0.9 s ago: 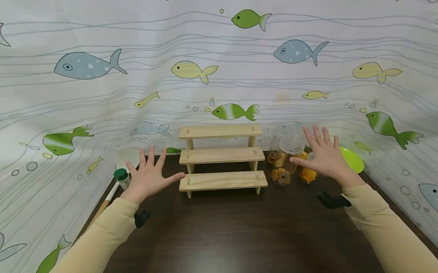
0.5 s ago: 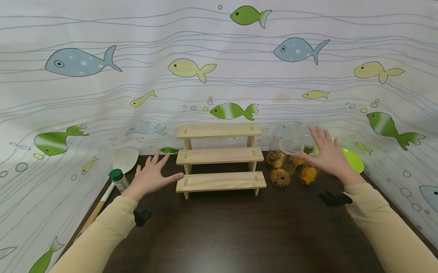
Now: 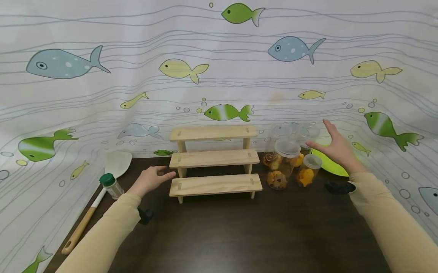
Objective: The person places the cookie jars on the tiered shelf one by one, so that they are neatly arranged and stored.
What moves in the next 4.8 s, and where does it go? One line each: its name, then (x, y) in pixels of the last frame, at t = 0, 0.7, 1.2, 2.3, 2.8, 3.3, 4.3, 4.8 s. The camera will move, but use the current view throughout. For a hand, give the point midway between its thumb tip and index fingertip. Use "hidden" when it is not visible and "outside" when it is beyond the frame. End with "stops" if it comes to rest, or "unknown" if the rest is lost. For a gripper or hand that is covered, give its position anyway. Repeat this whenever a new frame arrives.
tall clear jar with yellow cookies: (303, 145) (303, 145) (303, 145) (307, 144) (310, 135) (315, 119) (273, 92) (234, 94)
left hand: (166, 172) (169, 187) stops
right hand: (315, 131) (316, 123) (312, 127) (315, 128) (318, 118) (327, 99) (278, 64) (232, 69)

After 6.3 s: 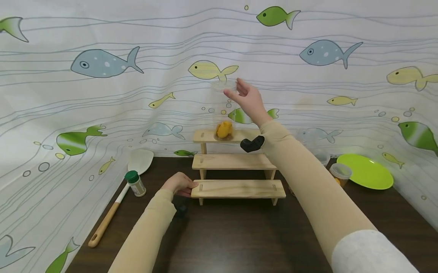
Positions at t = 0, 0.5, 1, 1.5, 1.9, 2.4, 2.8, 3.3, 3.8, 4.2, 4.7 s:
tall clear jar with brown heart cookie: (304, 152) (304, 152) (304, 152) (304, 152) (304, 152) (304, 152) (304, 152) (306, 150) (306, 150) (309, 148) (320, 145)
right hand: (228, 83) (258, 81) (302, 88) (324, 116) (326, 128) (317, 136) (314, 137) (310, 138) (309, 138) (315, 135) (328, 126)

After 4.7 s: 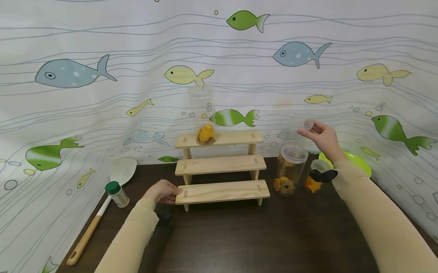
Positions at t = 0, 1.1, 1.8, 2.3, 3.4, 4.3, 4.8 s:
tall clear jar with brown heart cookie: (294, 144) (290, 109) (257, 109) (242, 111) stops
right hand: (306, 125) (299, 87) (264, 84) (244, 88) (248, 91) (286, 119) (295, 138)

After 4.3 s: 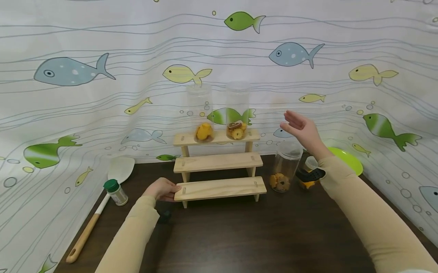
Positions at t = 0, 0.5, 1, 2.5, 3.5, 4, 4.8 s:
medium clear jar with chocolate chip cookie: (285, 167) (285, 167) (287, 166) (289, 164) (283, 149) (272, 145) (240, 143)
right hand: (282, 118) (291, 136) (291, 145) (294, 145) (290, 126) (278, 121) (245, 119)

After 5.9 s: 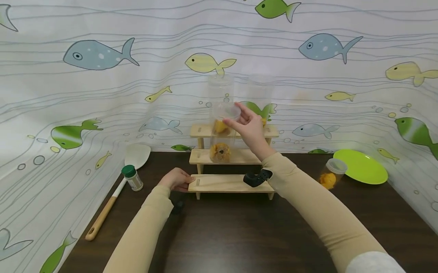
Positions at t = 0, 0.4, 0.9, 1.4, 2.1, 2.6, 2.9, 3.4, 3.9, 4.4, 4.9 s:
right hand: (226, 110) (224, 109) (220, 109) (229, 110) (263, 133) (302, 140) (324, 149) (344, 160) (340, 164) (338, 165) (336, 163)

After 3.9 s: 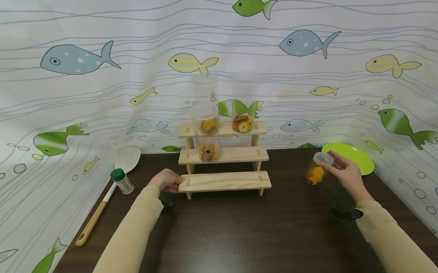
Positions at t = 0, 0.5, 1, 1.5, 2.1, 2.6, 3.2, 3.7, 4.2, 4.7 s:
small clear jar with orange star cookies: (318, 168) (319, 169) (316, 168) (305, 158) (280, 148) (257, 142) (243, 141) stops
right hand: (326, 158) (324, 158) (322, 157) (311, 145) (286, 134) (261, 129) (247, 128) (244, 128) stops

